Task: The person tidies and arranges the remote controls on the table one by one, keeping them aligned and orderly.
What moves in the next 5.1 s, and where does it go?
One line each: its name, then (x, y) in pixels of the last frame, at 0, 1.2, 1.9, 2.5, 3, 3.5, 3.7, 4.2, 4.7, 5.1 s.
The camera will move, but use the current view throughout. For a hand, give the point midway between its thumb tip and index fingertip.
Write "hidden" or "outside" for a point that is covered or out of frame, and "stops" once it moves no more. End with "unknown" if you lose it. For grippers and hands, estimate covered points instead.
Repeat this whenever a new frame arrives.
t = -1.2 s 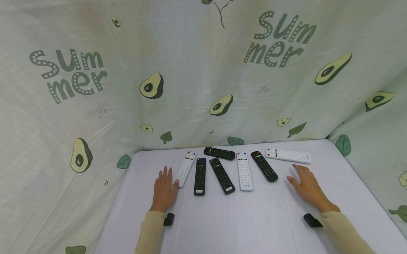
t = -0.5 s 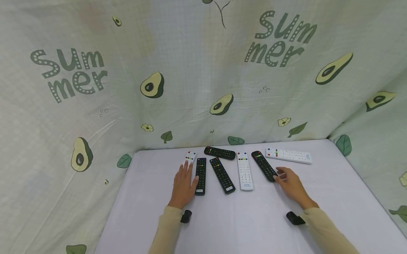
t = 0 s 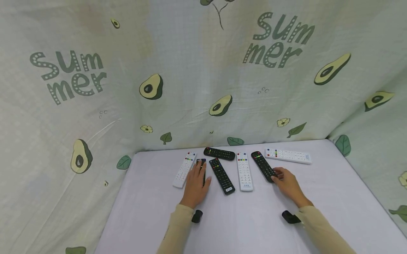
black remote with rounded ends: (264, 167) (263, 166) (263, 166) (262, 169) (262, 172) (257, 175) (251, 179) (234, 187) (217, 200) (202, 209)
left hand: (208, 171) (244, 166) (251, 159) (253, 157) (249, 159) (242, 163) (236, 165) (220, 172) (204, 182) (192, 190)
right hand: (277, 176) (279, 178) (279, 178) (278, 180) (278, 180) (273, 185) (268, 189) (250, 198) (228, 212) (211, 223)

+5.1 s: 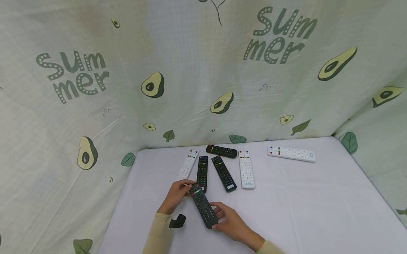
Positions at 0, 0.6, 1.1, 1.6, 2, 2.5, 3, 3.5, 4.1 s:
black remote with rounded ends: (203, 206) (189, 212) (182, 216) (180, 215) (178, 213) (176, 212) (176, 210) stops
left hand: (194, 187) (182, 194) (177, 197) (175, 196) (175, 194) (176, 192) (176, 191) (182, 185) (211, 182)
right hand: (212, 220) (194, 226) (186, 228) (182, 228) (178, 226) (175, 224) (175, 221) (201, 218) (245, 200)

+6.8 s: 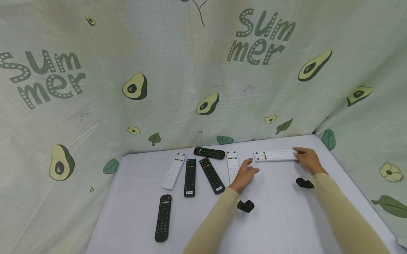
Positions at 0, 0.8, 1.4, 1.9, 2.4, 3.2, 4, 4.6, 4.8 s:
white remote control: (277, 155) (276, 160) (277, 162) (269, 164) (255, 168) (233, 176) (217, 189) (207, 202) (204, 207)
left hand: (259, 164) (263, 165) (263, 166) (250, 164) (232, 165) (209, 173) (192, 180) (187, 184) (187, 186)
right hand: (300, 153) (300, 157) (301, 160) (296, 163) (281, 169) (258, 179) (239, 196) (222, 215) (219, 222)

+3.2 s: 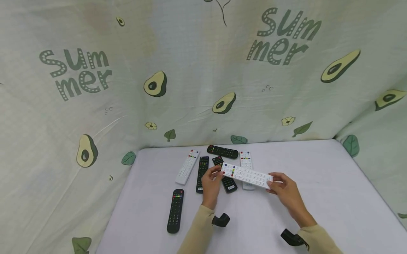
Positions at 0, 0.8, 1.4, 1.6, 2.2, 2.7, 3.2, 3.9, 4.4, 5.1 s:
white remote control: (247, 176) (230, 188) (219, 199) (216, 203) (204, 216) (195, 217) (192, 218) (192, 214) (190, 214) (188, 211)
left hand: (222, 171) (205, 177) (200, 180) (200, 183) (198, 192) (194, 194) (192, 196) (194, 193) (193, 191) (182, 181)
right hand: (272, 181) (251, 196) (234, 214) (230, 220) (212, 238) (200, 234) (197, 236) (195, 232) (193, 231) (192, 229)

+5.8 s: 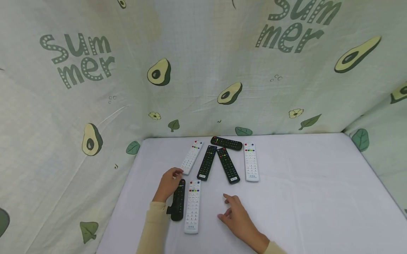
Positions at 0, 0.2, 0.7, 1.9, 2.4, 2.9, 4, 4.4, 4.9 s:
white remote control: (251, 162) (251, 162) (251, 162) (251, 163) (253, 164) (258, 168) (261, 174) (259, 177) (246, 187)
left hand: (182, 176) (184, 181) (186, 178) (232, 167) (243, 162) (253, 160) (252, 156) (251, 158) (236, 166)
right hand: (221, 209) (227, 206) (243, 191) (259, 175) (263, 178) (269, 183) (273, 191) (270, 194) (257, 205)

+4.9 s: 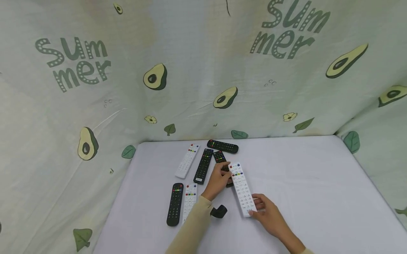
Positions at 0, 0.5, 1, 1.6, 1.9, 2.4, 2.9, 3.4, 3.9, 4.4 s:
white remote control: (242, 189) (228, 198) (219, 206) (214, 210) (213, 210) (214, 211) (213, 212) stops
black remote with white label: (221, 159) (221, 159) (221, 159) (221, 159) (221, 159) (221, 159) (221, 159) (221, 159) (221, 159) (231, 166)
left hand: (232, 169) (220, 178) (213, 185) (211, 188) (212, 188) (213, 189) (214, 188) (220, 184) (227, 179) (224, 167)
right hand: (253, 207) (238, 216) (227, 222) (219, 226) (218, 225) (217, 226) (223, 218) (240, 195) (237, 185) (234, 181)

